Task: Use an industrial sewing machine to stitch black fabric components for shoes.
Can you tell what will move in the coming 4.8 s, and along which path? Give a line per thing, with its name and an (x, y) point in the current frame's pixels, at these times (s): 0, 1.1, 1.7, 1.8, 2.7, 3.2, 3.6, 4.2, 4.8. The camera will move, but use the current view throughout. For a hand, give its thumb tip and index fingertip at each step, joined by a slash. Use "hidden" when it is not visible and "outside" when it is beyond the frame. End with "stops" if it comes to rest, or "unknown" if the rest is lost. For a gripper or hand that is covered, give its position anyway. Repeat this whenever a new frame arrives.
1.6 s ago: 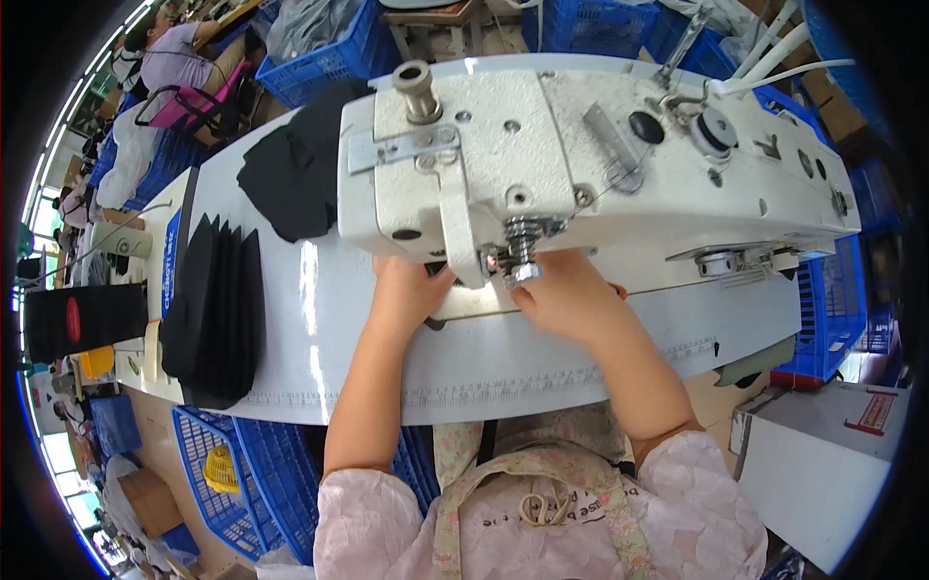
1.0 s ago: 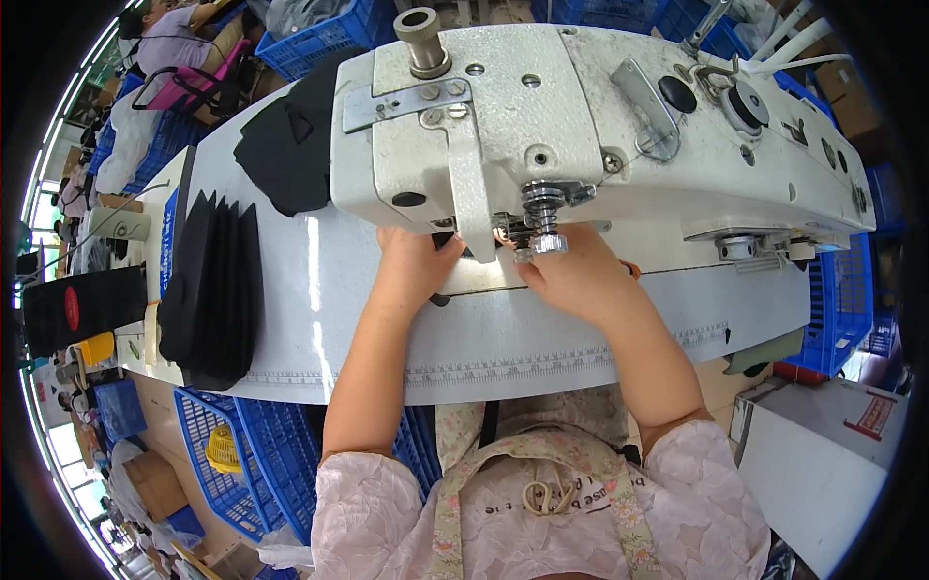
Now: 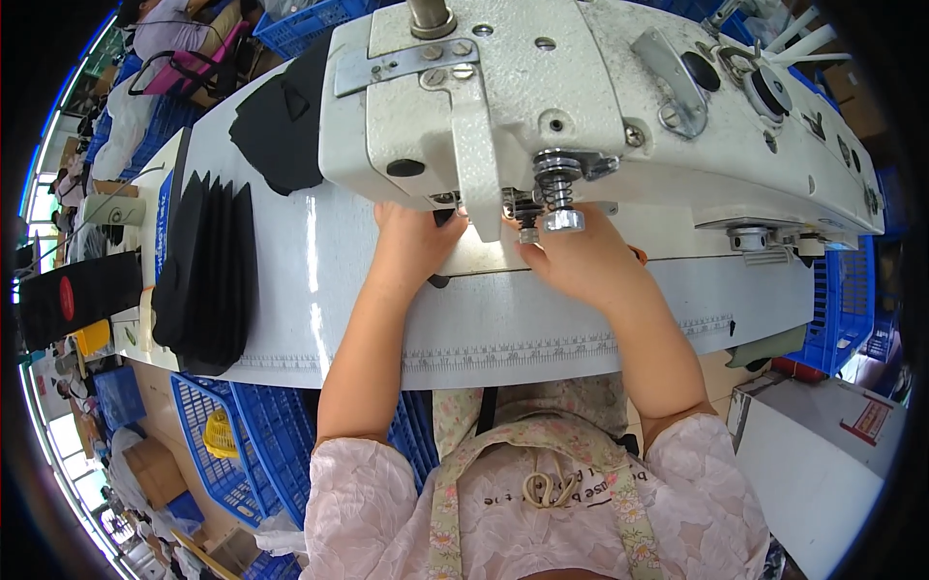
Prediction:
black fabric piece: (443, 217) (439, 215) hidden hidden hidden (177, 90) (196, 220) stops
black fabric piece: (306, 84) (306, 84) (306, 84) (306, 84) (306, 84) (306, 84) (306, 84) (322, 97) (315, 91)
left hand: (462, 219)/(454, 198) (449, 209)/(449, 197) (449, 206)/(450, 194) (451, 205)/(450, 192) (453, 207)/(452, 190) (160, 210)/(158, 208) (175, 264)/(150, 259) (308, 164)/(279, 179) (437, 133)/(432, 111)
right hand: (535, 245)/(527, 229) (532, 242)/(538, 238) (531, 240)/(540, 237) (532, 239)/(542, 237) (534, 236)/(542, 233) (527, 237)/(551, 227) (527, 233)/(552, 223) (514, 247)/(548, 221) (516, 227)/(536, 214)

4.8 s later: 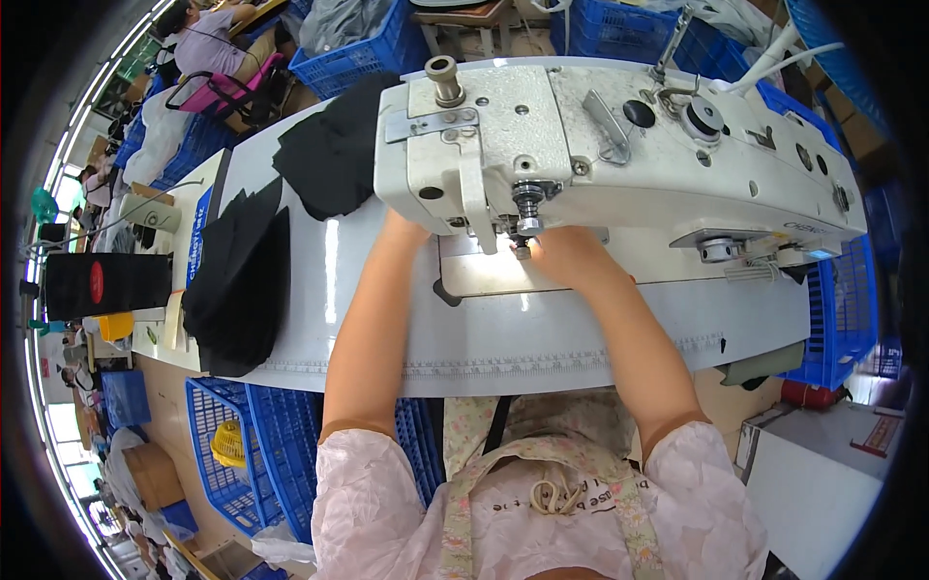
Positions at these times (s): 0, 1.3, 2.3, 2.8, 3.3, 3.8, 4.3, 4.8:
black fabric piece: (360, 130) (474, 255) (456, 247) (457, 243) (410, 178) (371, 126) (224, 137) (231, 238)
left hand: (458, 173)/(454, 155) (467, 242)/(463, 225) (476, 241)/(470, 224) (466, 227)/(467, 218) (473, 230)/(470, 216) (461, 218)/(465, 203) (241, 193)/(242, 211) (288, 208)/(262, 201)

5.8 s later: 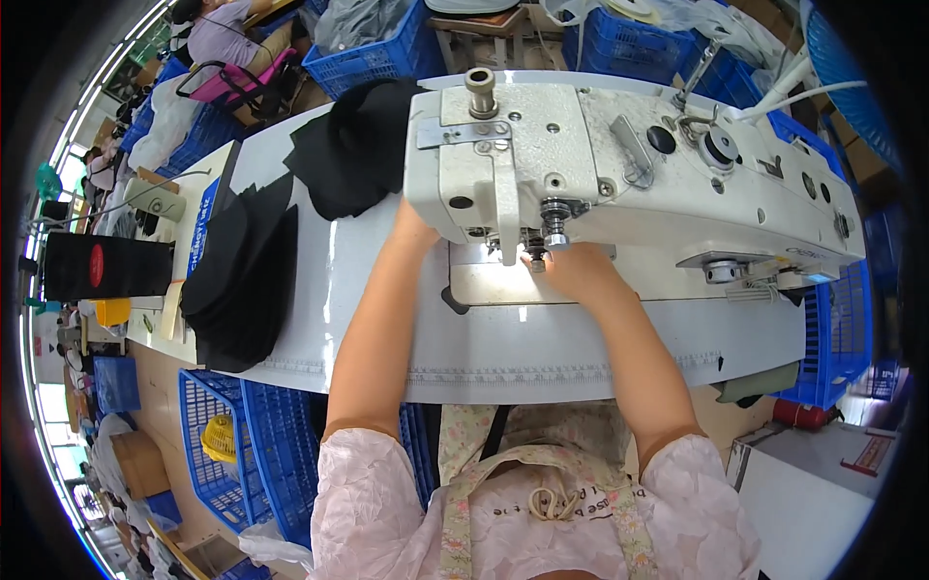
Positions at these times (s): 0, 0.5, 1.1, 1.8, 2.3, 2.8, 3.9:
black fabric piece: (380, 128) (384, 131) (478, 263) (467, 251) (469, 252) (470, 251) hidden
left hand: (470, 191)/(454, 153) (479, 228)/(477, 196) (472, 258)/(471, 229) (480, 255)/(477, 234) (484, 255)/(476, 243) (490, 256)/(478, 250) (475, 247)/(475, 235)
right hand: (532, 266)/(550, 257) (543, 263)/(547, 244) (537, 272)/(541, 269) (538, 275)/(545, 275) (536, 278)/(541, 274) (536, 281)/(541, 276) (538, 273)/(550, 277)

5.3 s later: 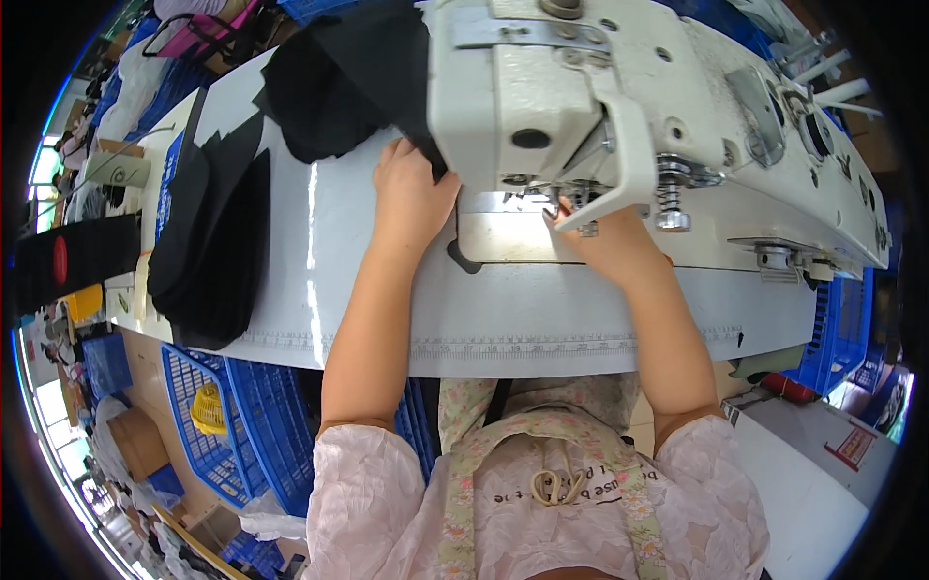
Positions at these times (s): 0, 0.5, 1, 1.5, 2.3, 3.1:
black fabric piece: (395, 80) (429, 116) (385, 122) stops
left hand: (458, 167)/(452, 149) (437, 158)/(403, 159) (345, 310)/(331, 296) (349, 329)/(342, 316) stops
right hand: (556, 224)/(573, 213) (570, 228)/(583, 219) (465, 363)/(460, 346) (435, 283)/(427, 276) (456, 239)/(444, 236) (485, 249)/(469, 248)

